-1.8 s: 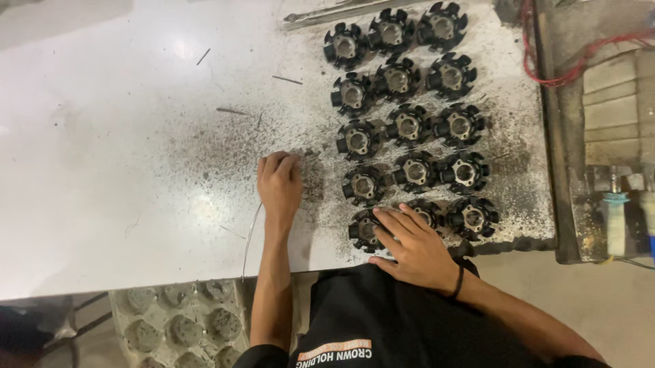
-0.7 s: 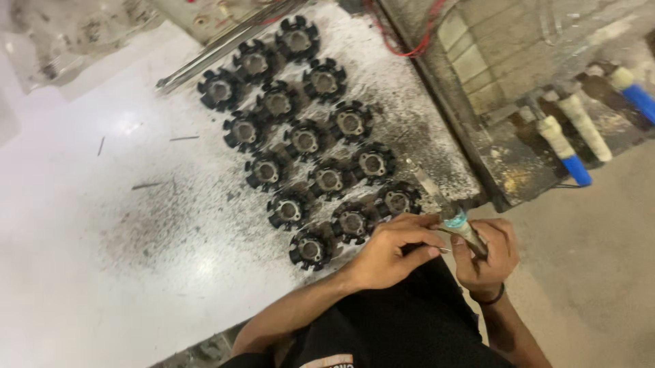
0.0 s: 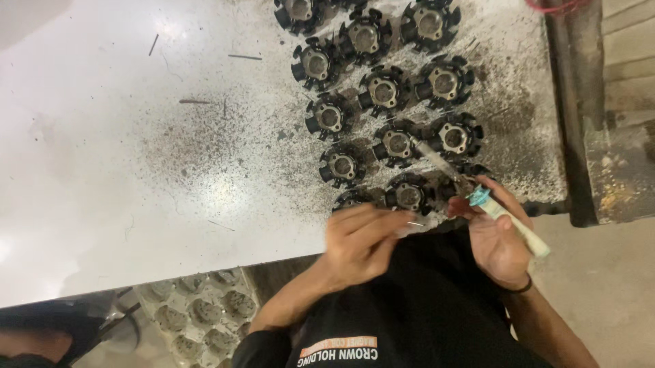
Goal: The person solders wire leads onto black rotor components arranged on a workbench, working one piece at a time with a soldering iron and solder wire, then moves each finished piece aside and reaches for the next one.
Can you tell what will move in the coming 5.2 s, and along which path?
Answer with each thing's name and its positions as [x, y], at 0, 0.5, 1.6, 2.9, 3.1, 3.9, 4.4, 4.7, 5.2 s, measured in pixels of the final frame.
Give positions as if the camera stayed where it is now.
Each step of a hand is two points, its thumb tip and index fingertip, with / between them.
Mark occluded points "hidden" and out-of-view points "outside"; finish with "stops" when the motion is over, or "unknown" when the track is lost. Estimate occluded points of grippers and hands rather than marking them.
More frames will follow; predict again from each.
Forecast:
soldering iron with cream handle and teal collar: [486, 202] [429, 246] [426, 243] [420, 241] [419, 244] [412, 193] [413, 188] [411, 193] [412, 193]
thin silver solder wire: [413, 224] [334, 218] [344, 223] [342, 223] [343, 219] [322, 175] [328, 179] [324, 172] [325, 179]
left hand: [393, 226]/[410, 215] [338, 226]/[342, 216] [349, 231]/[354, 215] [345, 232]/[350, 215] [342, 231]/[348, 213] [324, 182]/[333, 161] [337, 184]/[340, 170] [335, 176]/[338, 167] [337, 184]/[339, 169]
right hand: [508, 220]/[484, 180] [432, 252]/[425, 233] [431, 246]/[429, 229] [426, 242]/[425, 228] [422, 243]/[423, 228] [418, 195]/[417, 180] [419, 188]/[416, 178] [418, 197]/[414, 179] [418, 195]/[415, 179]

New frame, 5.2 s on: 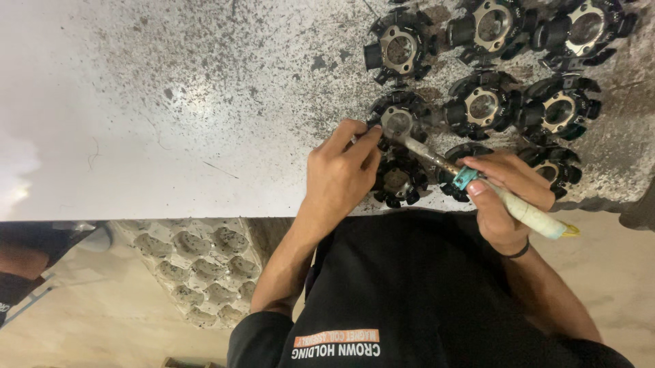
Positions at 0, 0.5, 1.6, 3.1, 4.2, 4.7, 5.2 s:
soldering iron with cream handle and teal collar: [474, 183] [473, 181] [474, 117] [476, 114] [485, 108] [488, 108] [515, 74]
thin silver solder wire: [358, 137] [362, 133] [373, 56] hidden [467, 273] [438, 289] [409, 305]
left hand: [372, 145]/[379, 128] [372, 138]/[377, 129] [360, 74]/[370, 59] [368, 67]/[379, 53] [430, 289]/[457, 294] unknown
right hand: [475, 181]/[472, 158] [479, 180]/[475, 154] [469, 116]/[474, 94] [479, 110]/[479, 89] [482, 105]/[484, 82] [487, 108]/[488, 83] [516, 70]/[519, 39]

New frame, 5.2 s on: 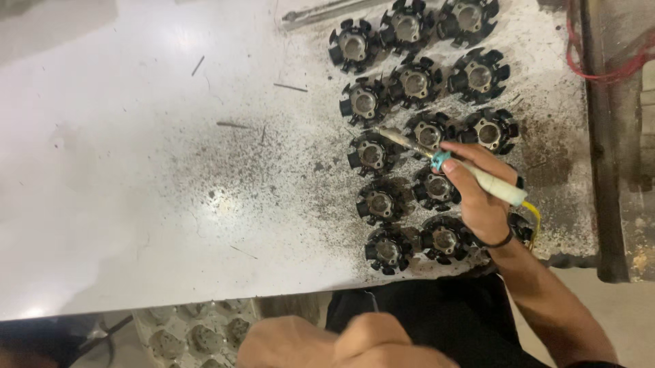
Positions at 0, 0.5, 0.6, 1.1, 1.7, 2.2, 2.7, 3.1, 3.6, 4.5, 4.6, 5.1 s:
soldering iron with cream handle and teal collar: [449, 165] [424, 129] [424, 128] [424, 133] [426, 131] [427, 128] [427, 130] [444, 74] [414, 64] stops
thin silver solder wire: [374, 302] [298, 234] [307, 233] [304, 238] [308, 232] [310, 231] [309, 235] [302, 239] [308, 226] [306, 207] [306, 206] [310, 200]
left hand: [422, 353]/outside [305, 86]/[324, 78] [333, 101]/[343, 95] [342, 111]/[347, 105] [343, 110]/[351, 103] [346, 114]/[350, 109] [346, 109]/[349, 104] [321, 69]/[333, 62] [327, 62]/[334, 52] [331, 55]/[339, 48] [334, 55]/[341, 47] [336, 54]/[339, 52]
right hand: [448, 162]/[445, 144] [422, 126]/[418, 113] [422, 128]/[419, 115] [422, 131]/[419, 118] [422, 128]/[420, 118] [426, 127]/[423, 115] [422, 129]/[419, 117] [441, 71]/[441, 57] [412, 59]/[408, 48] stops

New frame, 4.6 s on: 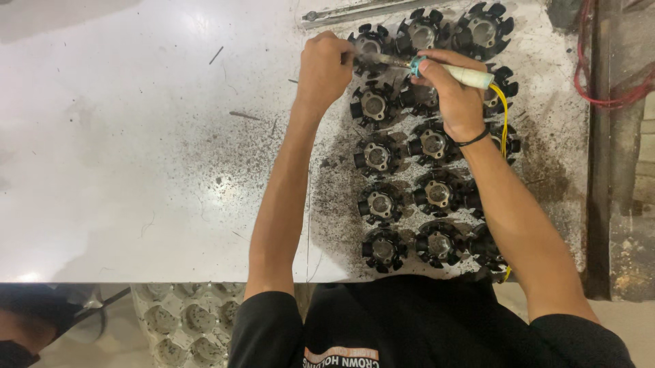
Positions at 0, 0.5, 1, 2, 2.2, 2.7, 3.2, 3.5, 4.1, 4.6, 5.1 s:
soldering iron with cream handle and teal collar: [428, 68] [425, 70] [426, 70] [479, 67] [480, 66] [480, 67] [482, 64] [486, 64] [482, 63] [490, 127] [487, 120]
thin silver solder wire: [309, 199] [313, 194] [309, 196] [326, 215] [325, 217] [327, 217] [330, 218] [330, 217] [330, 217] [329, 247] [322, 276]
left hand: [350, 55]/[357, 47] [351, 54]/[354, 51] [351, 50]/[353, 49] [391, 41]/[399, 31] [394, 36]/[398, 31] [400, 36]/[407, 31] [402, 36]/[406, 32] [401, 37]/[407, 34] [403, 32]/[405, 31] [400, 100]/[407, 84] [404, 95]/[405, 92]
right hand: [427, 64]/[421, 54] [425, 65]/[422, 53] [425, 65]/[422, 52] [477, 63]/[474, 53] [477, 62]/[475, 52] [478, 61]/[475, 51] [482, 59]/[477, 51] [486, 58]/[482, 47] [479, 60]/[478, 48] [489, 124]/[487, 111] [487, 118]/[484, 105]

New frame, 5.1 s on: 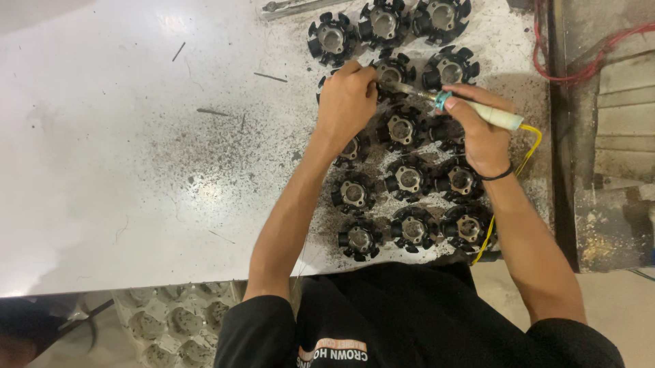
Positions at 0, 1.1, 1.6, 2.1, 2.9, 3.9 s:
soldering iron with cream handle and teal collar: [452, 104] [458, 100] [474, 97] [467, 163] [469, 160] [498, 158]
thin silver solder wire: [302, 268] [378, 85] [368, 77] [387, 132] [388, 136] hidden
left hand: [372, 84]/[373, 81] [373, 84]/[376, 82] [370, 80]/[366, 76] [381, 140]/[384, 134] [380, 137]/[388, 130] [382, 134]/[379, 128]
right hand: [451, 102]/[448, 89] [459, 96]/[454, 85] [477, 93]/[471, 81] [466, 161]/[464, 148] [469, 158]/[464, 146] [498, 158]/[495, 143]

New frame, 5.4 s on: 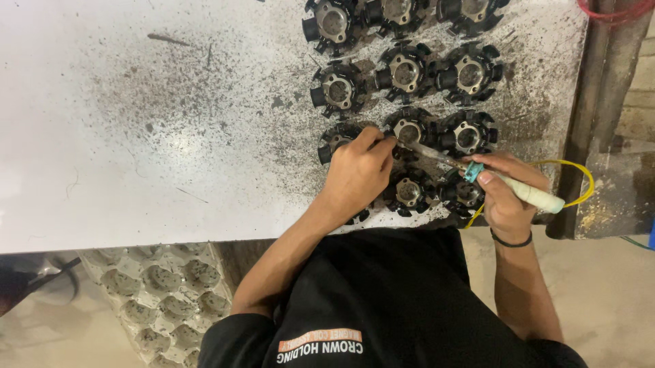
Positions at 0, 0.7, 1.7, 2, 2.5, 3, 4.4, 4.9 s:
soldering iron with cream handle and teal collar: [482, 176] [479, 177] [457, 259] [460, 255] [460, 258] [459, 259] [511, 267] [504, 268]
thin silver solder wire: [390, 137] [388, 134] [381, 200] [385, 201] [385, 199] [385, 199] [424, 207] [427, 206]
left hand: [388, 153]/[395, 141] [387, 149]/[392, 137] [383, 217]/[391, 200] [386, 220]/[393, 199] [381, 213]/[391, 198] [380, 212]/[391, 198] [429, 218]/[436, 204] [427, 217]/[437, 202]
right hand: [483, 176]/[476, 161] [480, 177]/[474, 162] [454, 258]/[456, 238] [462, 253]/[458, 238] [460, 257]/[459, 239] [459, 256]/[458, 239] [511, 264]/[505, 249] [509, 264]/[501, 251]

